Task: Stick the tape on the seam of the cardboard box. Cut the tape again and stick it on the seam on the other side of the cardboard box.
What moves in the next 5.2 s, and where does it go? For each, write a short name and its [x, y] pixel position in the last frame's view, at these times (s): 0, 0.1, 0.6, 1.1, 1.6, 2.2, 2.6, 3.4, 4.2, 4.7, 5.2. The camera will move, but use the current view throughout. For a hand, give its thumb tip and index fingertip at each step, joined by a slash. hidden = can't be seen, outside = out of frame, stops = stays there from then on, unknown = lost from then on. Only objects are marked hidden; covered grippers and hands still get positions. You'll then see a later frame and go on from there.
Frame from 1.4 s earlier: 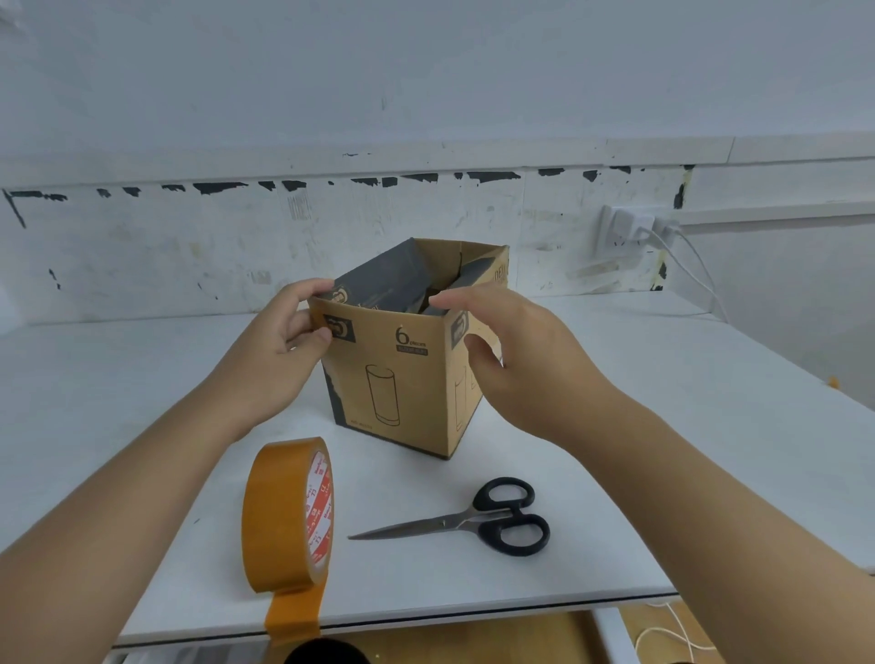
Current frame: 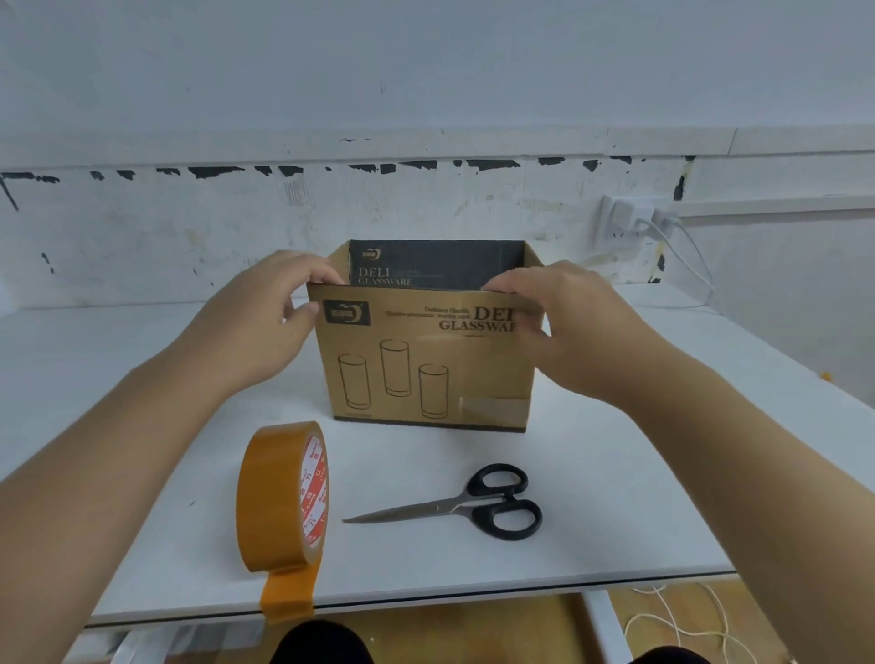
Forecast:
brown cardboard box: [428, 340] [420, 342] [405, 344] [394, 354] [395, 357] [397, 358] [394, 357] [397, 348] stops
left hand: [319, 302]/[343, 279] [351, 305]/[376, 274] [406, 328]/[431, 310] [402, 324]/[419, 319] [404, 324]/[419, 319] [406, 327]/[419, 323] [404, 328]/[416, 328] [406, 357]/[423, 319] [403, 312]/[419, 309] [369, 337]/[380, 299] [293, 659]/[323, 649]
right hand: [527, 310]/[479, 298] [502, 313]/[462, 288] [448, 327]/[421, 306] [419, 326]/[417, 317] [410, 324]/[418, 318] [405, 323]/[417, 324] [408, 335]/[419, 323] [412, 359]/[424, 319] [411, 315]/[420, 309] [415, 366]/[402, 324] [266, 560]/[300, 542]

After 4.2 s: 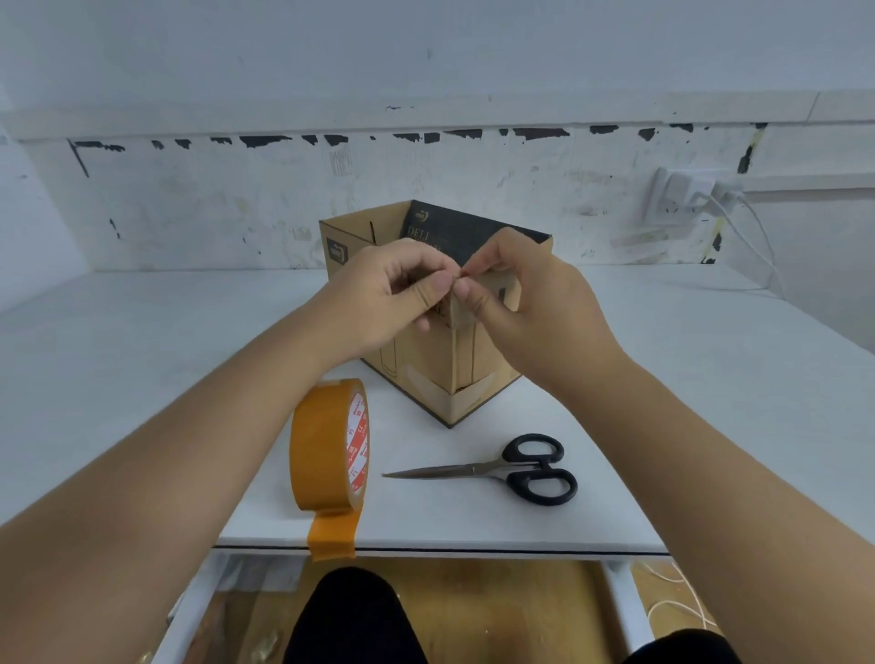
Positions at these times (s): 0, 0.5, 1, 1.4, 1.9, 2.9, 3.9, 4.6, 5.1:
left hand: [448, 276]/[464, 274] [417, 295]/[429, 258] [338, 588]/[363, 585] [318, 559]/[343, 565] [311, 573]/[318, 620] [304, 640]/outside [343, 562]/[359, 588] [334, 588]/[359, 599] [331, 596]/[358, 599]
right hand: [457, 279]/[465, 273] [461, 326]/[449, 284] [315, 500]/[344, 488] [319, 517]/[342, 514] [328, 516]/[341, 520] [328, 502]/[351, 509] [329, 509]/[332, 481] [506, 449]/[481, 441] [519, 468]/[511, 451]

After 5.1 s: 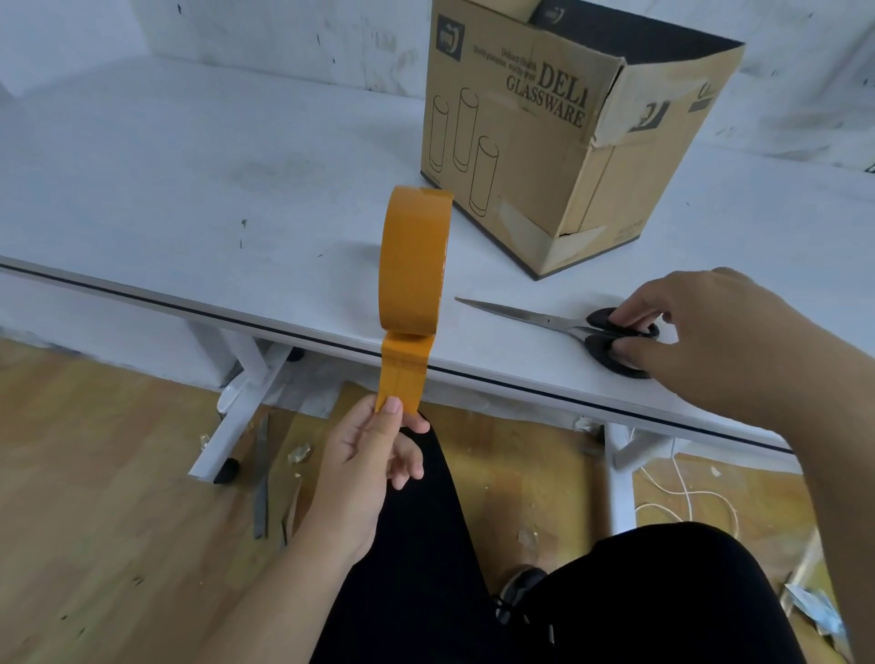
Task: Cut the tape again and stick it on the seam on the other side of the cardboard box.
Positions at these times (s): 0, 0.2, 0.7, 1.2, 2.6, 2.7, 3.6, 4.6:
black-handled scissors: [577, 329] [574, 335] [588, 426] [558, 422] [561, 427] [557, 425] [523, 415] [490, 405]
left hand: [399, 402]/[420, 413] [403, 399]/[419, 418] [417, 399]/[422, 412] [415, 402]/[420, 416] [413, 397]/[423, 416] [412, 398]/[423, 416] [421, 383]/[423, 409] [416, 398]/[420, 419]
right hand: [613, 330]/[604, 314] [611, 335]/[602, 322] [623, 451]/[621, 423] [573, 433]/[584, 414] [580, 446]/[601, 430] [576, 444]/[593, 430] [541, 423]/[554, 414] [501, 409]/[526, 402]

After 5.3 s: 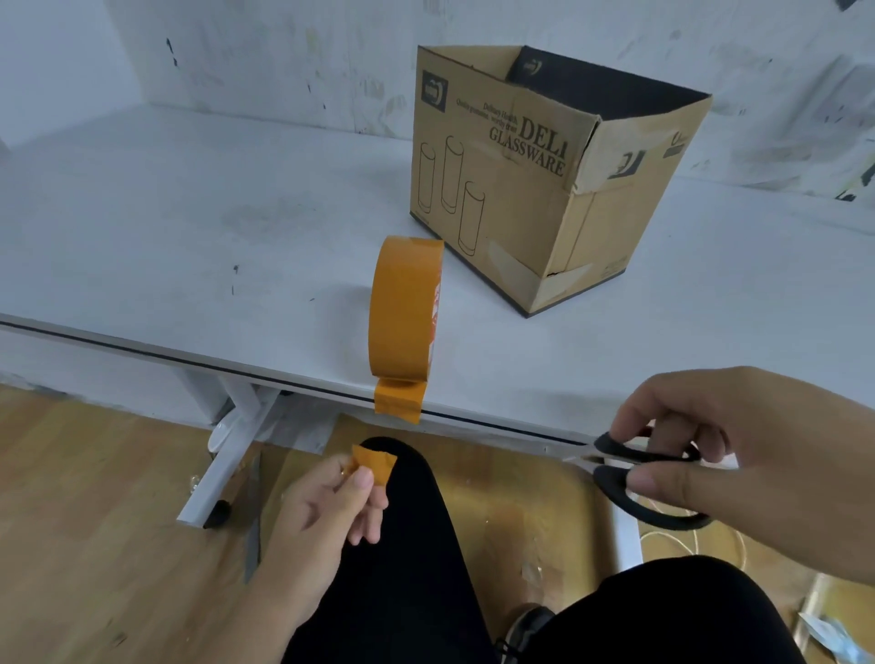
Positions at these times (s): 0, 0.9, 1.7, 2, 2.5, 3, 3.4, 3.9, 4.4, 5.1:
black-handled scissors: [599, 463] [603, 376] stops
short piece of orange tape: [372, 465] [554, 356] [617, 163] [591, 167] [580, 173] [585, 168] [583, 161] [579, 161] [584, 155] [588, 153]
left hand: [368, 469]/[383, 501] [557, 370]/[544, 405] [625, 144]/[612, 130] [599, 152]/[573, 175] [571, 159]/[565, 167] [578, 151]/[565, 164] [576, 149]/[567, 150] [570, 150]/[559, 152] [581, 147]/[562, 130] [579, 141]/[609, 110]
right hand: [617, 482]/[592, 404] [644, 334]/[632, 329] [630, 137]/[624, 183] [608, 158]/[602, 182] [601, 166]/[588, 174] [605, 162]/[590, 172] [600, 155]/[590, 168] [597, 153]/[598, 175] [598, 154]/[609, 176] [608, 146]/[606, 121]

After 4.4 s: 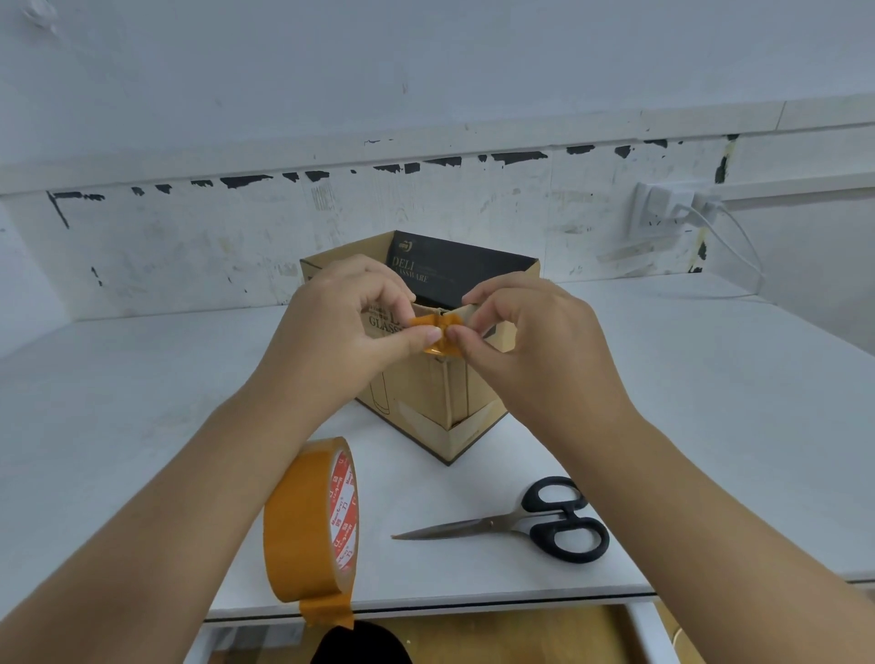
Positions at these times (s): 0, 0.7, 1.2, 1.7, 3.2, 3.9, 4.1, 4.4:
left hand: [435, 329]/[415, 322] [432, 326]/[447, 301] [434, 351]/[441, 310] [444, 321]/[451, 307] [442, 335]/[450, 315] [438, 349]/[450, 309] [437, 348]/[450, 309] [432, 341]/[449, 308]
right hand: [452, 330]/[468, 343] [455, 326]/[449, 307] [450, 349]/[453, 308] [447, 345]/[453, 312] [441, 331]/[446, 312] [445, 351]/[451, 308] [450, 350]/[448, 310] [454, 347]/[447, 309]

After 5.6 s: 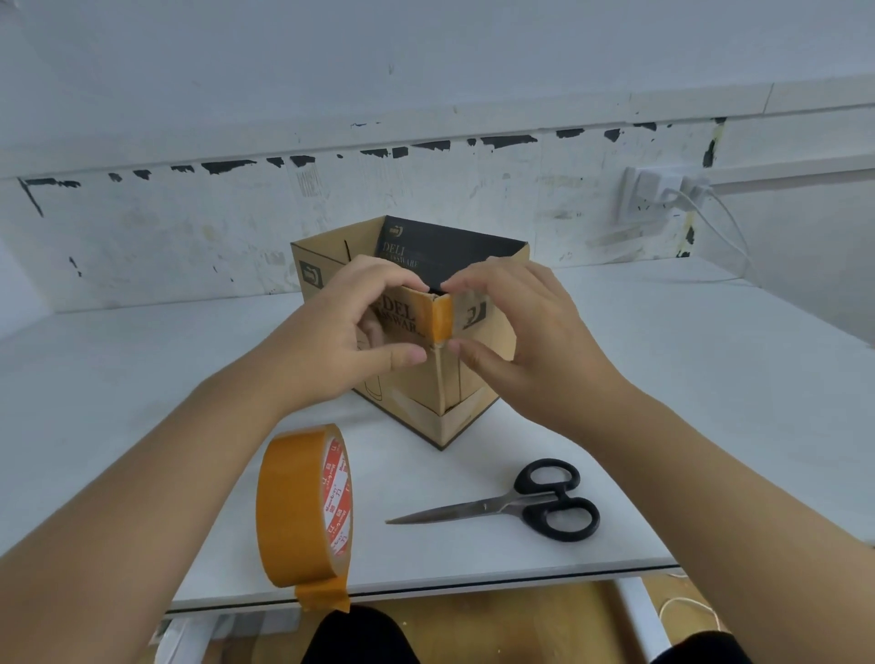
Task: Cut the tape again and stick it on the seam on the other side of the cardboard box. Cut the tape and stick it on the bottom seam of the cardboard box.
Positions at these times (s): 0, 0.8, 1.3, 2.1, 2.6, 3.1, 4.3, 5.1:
left hand: [427, 351]/[431, 287] [435, 347]/[423, 294] [429, 341]/[428, 292] [428, 338]/[423, 293] [426, 338]/[422, 288] [332, 362]/[330, 284] [306, 605]/[334, 620] outside
right hand: [451, 342]/[445, 290] [440, 340]/[442, 296] [442, 348]/[440, 295] [436, 337]/[436, 291] [436, 340]/[436, 293] [518, 379]/[423, 327] [317, 568]/[329, 555] [320, 549]/[346, 555]

